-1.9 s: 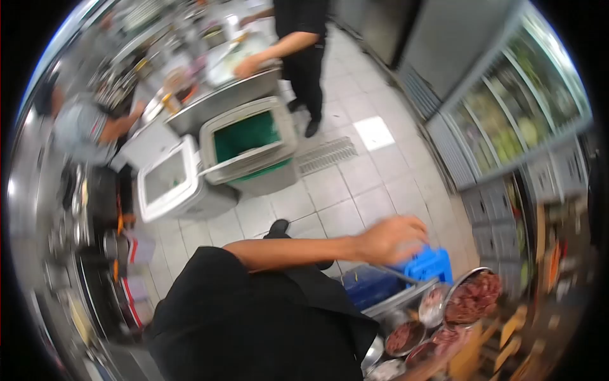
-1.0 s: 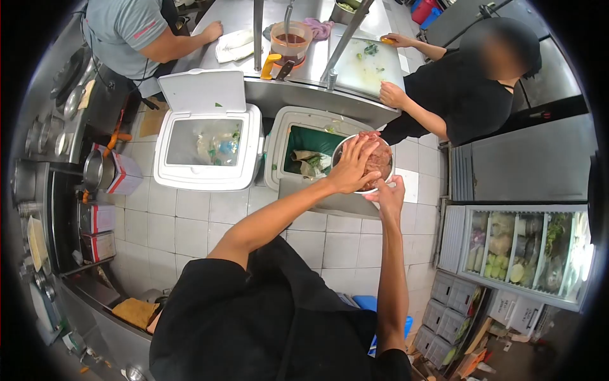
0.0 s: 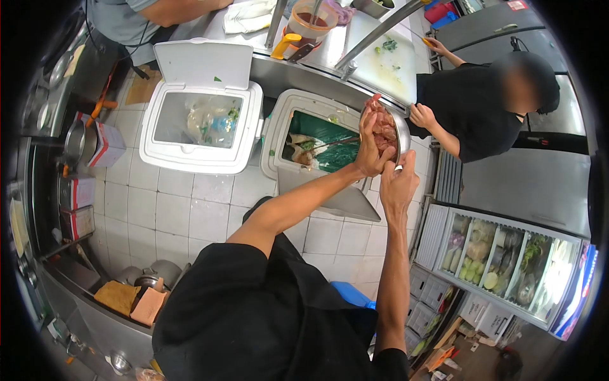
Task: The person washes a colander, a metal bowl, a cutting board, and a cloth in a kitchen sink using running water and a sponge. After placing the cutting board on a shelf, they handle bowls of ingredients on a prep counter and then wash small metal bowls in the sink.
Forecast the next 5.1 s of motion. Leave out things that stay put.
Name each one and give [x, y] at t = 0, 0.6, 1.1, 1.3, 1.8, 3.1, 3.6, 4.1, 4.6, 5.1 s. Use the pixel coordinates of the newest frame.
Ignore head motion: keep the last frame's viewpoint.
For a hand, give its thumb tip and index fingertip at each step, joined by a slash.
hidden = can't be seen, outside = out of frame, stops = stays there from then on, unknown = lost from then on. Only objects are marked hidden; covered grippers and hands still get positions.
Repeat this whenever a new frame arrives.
steel bowl of raw sliced meat: [388, 134] [409, 196] [409, 343] outside outside outside outside outside outside hidden
steel mixing bowl with white residue: hidden hidden [297, 375] [297, 375] [297, 375] [297, 375] [291, 374] [210, 374] [94, 298] [63, 302]
left hand: [395, 147]/[372, 110] [414, 213]/[438, 200] [403, 271]/[414, 261] [371, 265]/[379, 254] [357, 256]/[368, 245] [355, 287]/[354, 282] [331, 366]/[329, 365] outside/[254, 376] [164, 352]/[165, 349] [100, 335]/[101, 334]
right hand: [394, 157]/[400, 159] [392, 207]/[398, 208] [394, 356]/[393, 357] outside outside [331, 367]/[326, 365] [283, 370]/[277, 363] [200, 364]/[201, 358] [99, 280]/[99, 275] [65, 286]/[65, 283]

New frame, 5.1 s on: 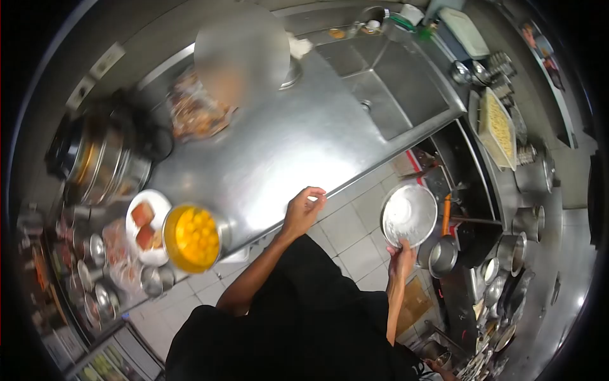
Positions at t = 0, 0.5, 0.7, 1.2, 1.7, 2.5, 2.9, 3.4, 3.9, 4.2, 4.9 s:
steel mixing bowl with white residue: [409, 215] [384, 96] [365, 97] [354, 79] [354, 81] [353, 80] [368, 64] [371, 68] [375, 59] [369, 57] [373, 109]
blue-green sponge: hidden [398, 25] [398, 25] [398, 25] [393, 24] [432, 72] [430, 78] [428, 87] [424, 76] [426, 78] [436, 98]
small steel bowl: hidden hidden hidden hidden hidden hidden [403, 46] [403, 46] [403, 46] [403, 46] [359, 81]
left hand: [323, 198]/[323, 193] [346, 108]/[342, 103] [359, 100]/[355, 98] [352, 95]/[345, 95] [353, 91]/[355, 97] [348, 85]/[344, 89] [357, 64]/[350, 59] [357, 66]/[352, 67] [361, 54]/[359, 51] [357, 53]/[353, 51] [365, 99]/[364, 97]
right hand: [404, 235]/[405, 231] [395, 106]/[395, 105] [372, 98]/[372, 101] [406, 50]/[406, 53] [395, 29]/[396, 25] [437, 68]/[428, 66] [435, 75]/[423, 74] [432, 82]/[423, 84] [425, 71]/[420, 71] [426, 73]/[421, 73] [435, 95]/[431, 95]

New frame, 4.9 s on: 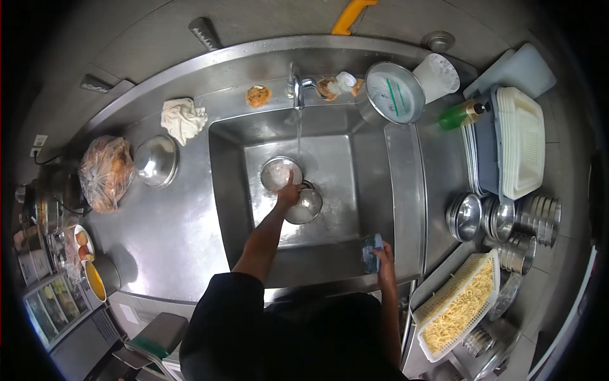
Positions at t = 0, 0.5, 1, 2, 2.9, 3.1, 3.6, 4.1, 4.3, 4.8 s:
steel mixing bowl with white residue: [304, 205] [304, 205] [297, 183] [293, 144] [313, 193] [293, 178] [297, 207] [295, 223] [298, 181] [299, 193]
blue-green sponge: [372, 253] [373, 261] [366, 256] [347, 223] [298, 179] [287, 211] [349, 167] [344, 172] [330, 166] [294, 151]
small steel bowl: [281, 174] [281, 152] [298, 171] stops
left hand: [297, 188]/[302, 182] [310, 164]/[312, 159] [284, 172]/[284, 168] [284, 159]/[289, 132] [288, 184]/[278, 173] [276, 171]/[268, 157] [258, 163]/[277, 181] [267, 174]/[279, 184] [244, 180]/[266, 162] [265, 166]/[288, 168]
right hand: [375, 248]/[375, 239] [374, 256]/[375, 246] [368, 251]/[368, 242] [346, 222]/[356, 206] [299, 185]/[295, 174] [280, 216]/[280, 200] [335, 161]/[322, 152] [343, 158]/[329, 149] [347, 174]/[327, 157] [292, 161]/[288, 146]

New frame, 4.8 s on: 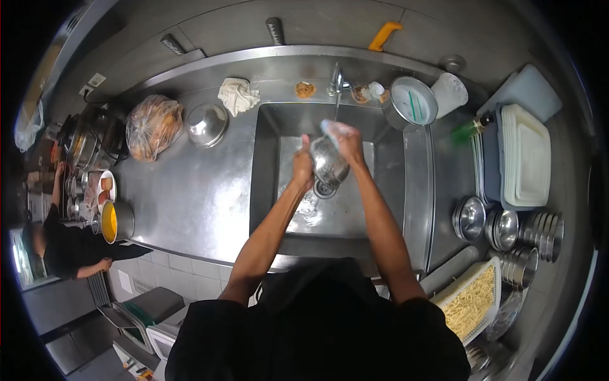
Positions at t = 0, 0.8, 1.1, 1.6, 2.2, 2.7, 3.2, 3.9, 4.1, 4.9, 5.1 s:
steel mixing bowl with white residue: [328, 160] [342, 127] [331, 136] [342, 140] [352, 117] [323, 123] [315, 138] [361, 131] [344, 132] [268, 120] [204, 118]
blue-green sponge: [329, 130] [376, 216] [369, 223] [373, 227] [376, 226] [373, 232] [373, 234] [373, 234] [372, 234] [365, 231] [365, 228]
left hand: [305, 136]/[322, 143] [344, 123]/[337, 120] [330, 120]/[326, 115] [332, 120]/[334, 109] [342, 108]/[342, 107] [319, 109]/[323, 99] [322, 115]/[308, 112] [359, 108]/[366, 102] [351, 114]/[358, 108] [251, 125]/[263, 111] [208, 121]/[215, 105]
right hand: [326, 136]/[325, 125] [371, 213]/[377, 203] [366, 220]/[372, 211] [368, 225]/[377, 215] [371, 225]/[380, 214] [370, 232]/[379, 222] [367, 235]/[375, 223] [368, 233]/[377, 222] [366, 234]/[376, 222] [359, 230]/[367, 218] [359, 227]/[367, 216]

